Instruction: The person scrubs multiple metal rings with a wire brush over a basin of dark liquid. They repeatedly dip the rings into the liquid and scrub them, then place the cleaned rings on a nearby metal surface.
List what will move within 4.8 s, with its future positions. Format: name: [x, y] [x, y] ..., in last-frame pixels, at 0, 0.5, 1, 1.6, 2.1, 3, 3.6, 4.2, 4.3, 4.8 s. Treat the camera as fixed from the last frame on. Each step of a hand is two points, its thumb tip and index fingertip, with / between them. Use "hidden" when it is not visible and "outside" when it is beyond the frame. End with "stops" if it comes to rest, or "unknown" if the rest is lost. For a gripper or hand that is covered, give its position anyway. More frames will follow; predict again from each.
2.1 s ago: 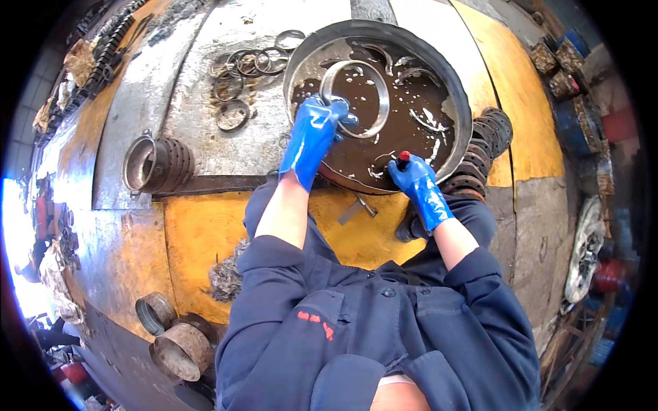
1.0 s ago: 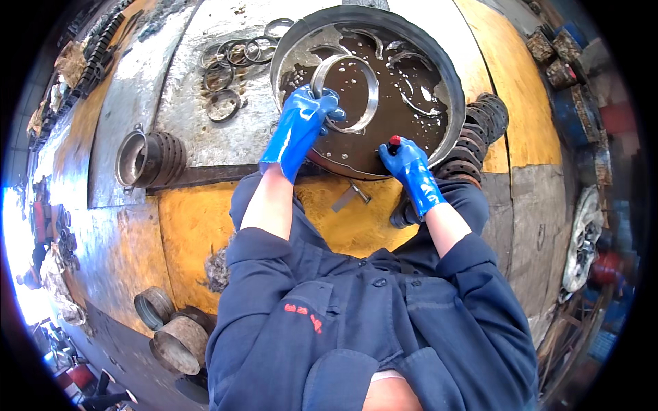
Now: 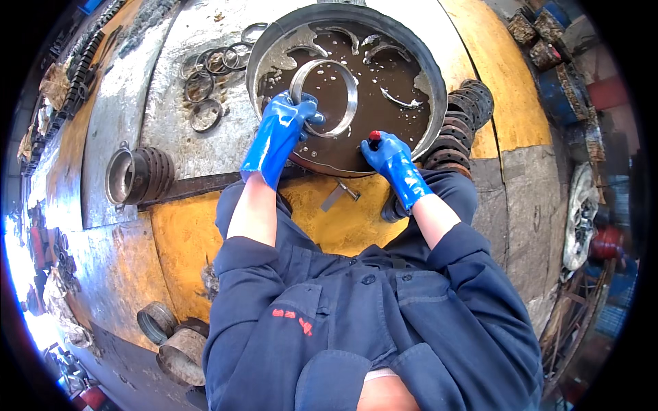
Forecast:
shiny steel ring: [324, 98] [331, 113] [200, 27] [227, 80] stops
shiny steel ring: hidden hidden hidden hidden hidden hidden [302, 111] [326, 120] [318, 125] [331, 123]
brush with red-tipped black handle: [374, 141] [373, 141] [366, 142] [358, 146] [342, 158] [338, 158] [341, 145] [379, 110] [369, 105] [370, 92]
left hand: [314, 103]/[312, 104] [315, 118]/[315, 118] [202, 44]/[217, 46] [323, 121]/[311, 109] [306, 119]/[301, 109] [302, 101]/[300, 95] [298, 103]/[301, 99] [317, 121]/[305, 114] [307, 125]/[296, 117] [316, 115]/[313, 117]
right hand: [364, 143]/[372, 141] [364, 142]/[371, 139] [360, 143]/[367, 140] [357, 148]/[361, 149] [354, 170]/[354, 167] [350, 169]/[348, 168] [347, 155]/[349, 153] [366, 105]/[361, 112] [362, 98]/[354, 104] [354, 89]/[350, 98]

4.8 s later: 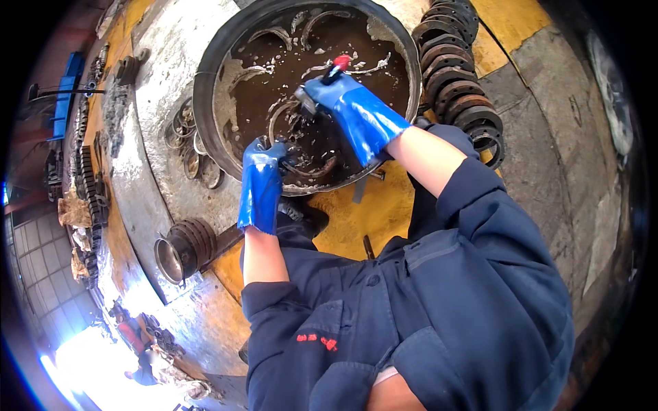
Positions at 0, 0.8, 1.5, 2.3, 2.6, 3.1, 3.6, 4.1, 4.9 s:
shiny steel ring: [302, 139] [295, 136] [294, 154] [278, 125] [277, 134] [293, 134] [293, 136] [306, 130] [304, 145]
brush with red-tipped black handle: [322, 84] [330, 92] [303, 128] [318, 129] [329, 99] [304, 116] [301, 129] [324, 129] [312, 147]
left hand: [282, 143]/[283, 143] [281, 141]/[281, 141] [278, 134]/[278, 148] [257, 126]/[255, 141] [251, 137]/[252, 150] [274, 132]/[265, 142] [272, 132]/[264, 139] [286, 128]/[276, 136] [283, 137]/[277, 142]
right hand: [303, 92]/[306, 103] [318, 95]/[323, 103] [295, 146]/[290, 145] [308, 137]/[311, 134] [319, 104]/[324, 102] [311, 125]/[302, 113] [296, 133]/[285, 120] [311, 134]/[319, 138] [317, 139]/[291, 133]

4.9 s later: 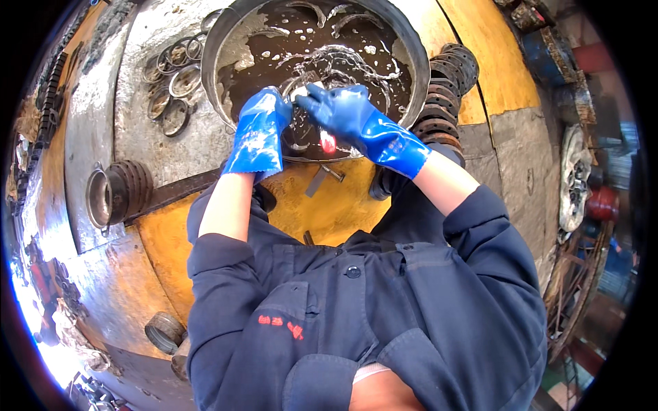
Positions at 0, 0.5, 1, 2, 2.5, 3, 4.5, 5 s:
shiny steel ring: [303, 113] [314, 100] [309, 99] [307, 98] [310, 94] [321, 102] [296, 106] [287, 106]
brush with red-tipped black handle: [316, 116] [336, 103] [324, 107] [333, 87] [329, 104] [361, 94] [351, 80] [346, 84]
left hand: [289, 97]/[277, 100] [300, 91]/[285, 95] [295, 89]/[282, 94] [293, 89]/[279, 96] [296, 87]/[283, 90] [300, 107]/[291, 98] [278, 124]/[269, 108] [260, 125]/[253, 106]
right hand: [323, 111]/[304, 95] [324, 105]/[328, 110] [320, 115]/[327, 111] [319, 98]/[317, 85] [319, 102]/[318, 107] [350, 97]/[354, 94] [339, 76]/[342, 81] [335, 81]/[338, 90]

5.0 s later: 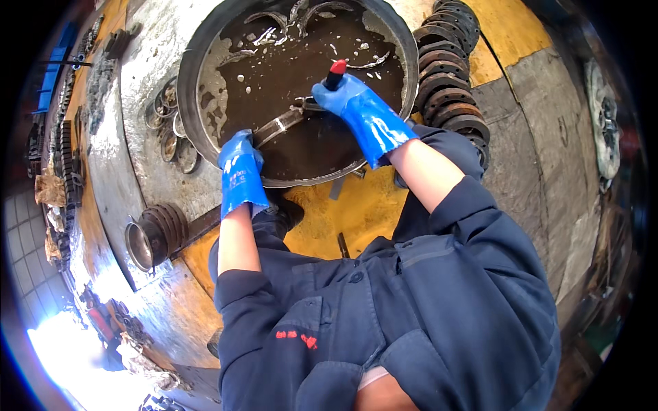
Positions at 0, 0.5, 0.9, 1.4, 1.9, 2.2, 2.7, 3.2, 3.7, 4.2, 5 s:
shiny steel ring: [279, 125] [287, 123] [285, 129] [296, 122] [286, 122] [293, 121] [292, 127] [287, 125] [278, 120] [282, 125] [263, 133]
brush with red-tipped black handle: [326, 87] [327, 86] [306, 96] [319, 87] [305, 84] [331, 82] [324, 97] [317, 88] [326, 79] [326, 72] [289, 117]
left hand: [258, 152]/[246, 135] [278, 142]/[269, 122] [288, 142]/[279, 125] [288, 142]/[283, 116] [288, 141]/[280, 117] [286, 143]/[280, 117] [285, 140]/[276, 123] [285, 135]/[280, 122] [280, 131]/[270, 120] [262, 122]/[258, 119] [250, 118]/[252, 116]
right hand: [312, 90]/[321, 95] [319, 86]/[329, 89] [300, 104]/[308, 102] [306, 87]/[317, 89] [291, 92]/[297, 96] [317, 87]/[327, 92] [320, 96]/[330, 98] [308, 91]/[318, 96] [315, 83]/[320, 93] [311, 73]/[313, 84] [285, 121]/[276, 109]

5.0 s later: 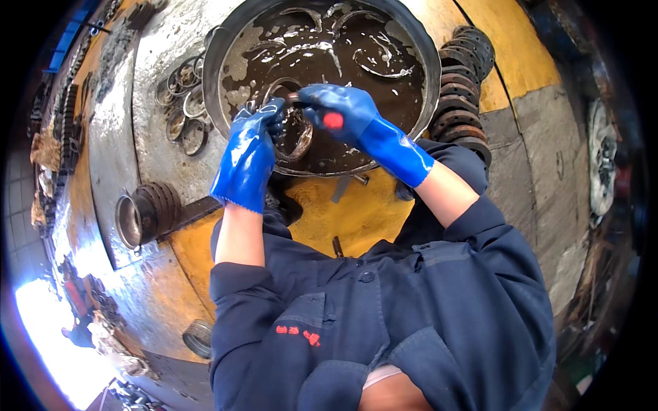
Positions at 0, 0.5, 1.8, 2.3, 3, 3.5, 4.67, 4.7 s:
shiny steel ring: [286, 120] [295, 108] [306, 113] [307, 112] [290, 100] [309, 90] [296, 111] [299, 109]
brush with red-tipped black handle: [316, 109] [326, 111] [334, 101] [331, 85] [358, 101] [360, 92] [335, 109] [336, 112]
left hand: [276, 103]/[278, 102] [289, 96]/[283, 97] [308, 102]/[300, 102] [307, 104]/[300, 101] [287, 93]/[281, 89] [288, 102]/[279, 83] [295, 97]/[282, 82] [296, 97]/[283, 82]
right hand: [311, 112]/[304, 99] [314, 116]/[322, 118] [324, 110]/[330, 104] [322, 92]/[320, 81] [345, 97]/[344, 102] [341, 88]/[344, 94] [322, 105]/[329, 110] [322, 107]/[327, 114]

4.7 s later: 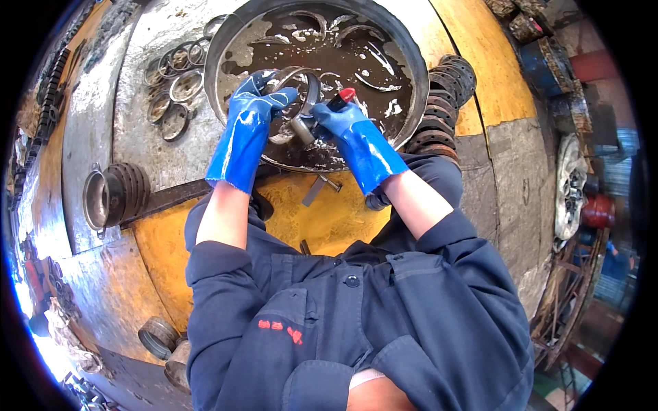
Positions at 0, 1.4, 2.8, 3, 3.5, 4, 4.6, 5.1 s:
shiny steel ring: [291, 105] [291, 104] [295, 112] [304, 113] [302, 119] [298, 126] [280, 103] [284, 99]
brush with red-tipped black handle: [322, 114] [313, 119] [329, 90] [351, 88] [352, 87] [337, 97] [311, 107] [324, 86]
left hand: [292, 92]/[280, 77] [287, 95]/[275, 82] [299, 129]/[297, 110] [297, 131]/[294, 113] [296, 137]/[296, 118] [284, 132]/[291, 111] [290, 109]/[270, 84] [291, 111]/[289, 89]
right hand: [311, 107]/[313, 116] [301, 116]/[303, 125] [322, 91]/[322, 95] [339, 86]/[345, 90] [341, 85]/[343, 98] [330, 94]/[335, 104] [304, 109]/[309, 116] [315, 78]/[313, 80]

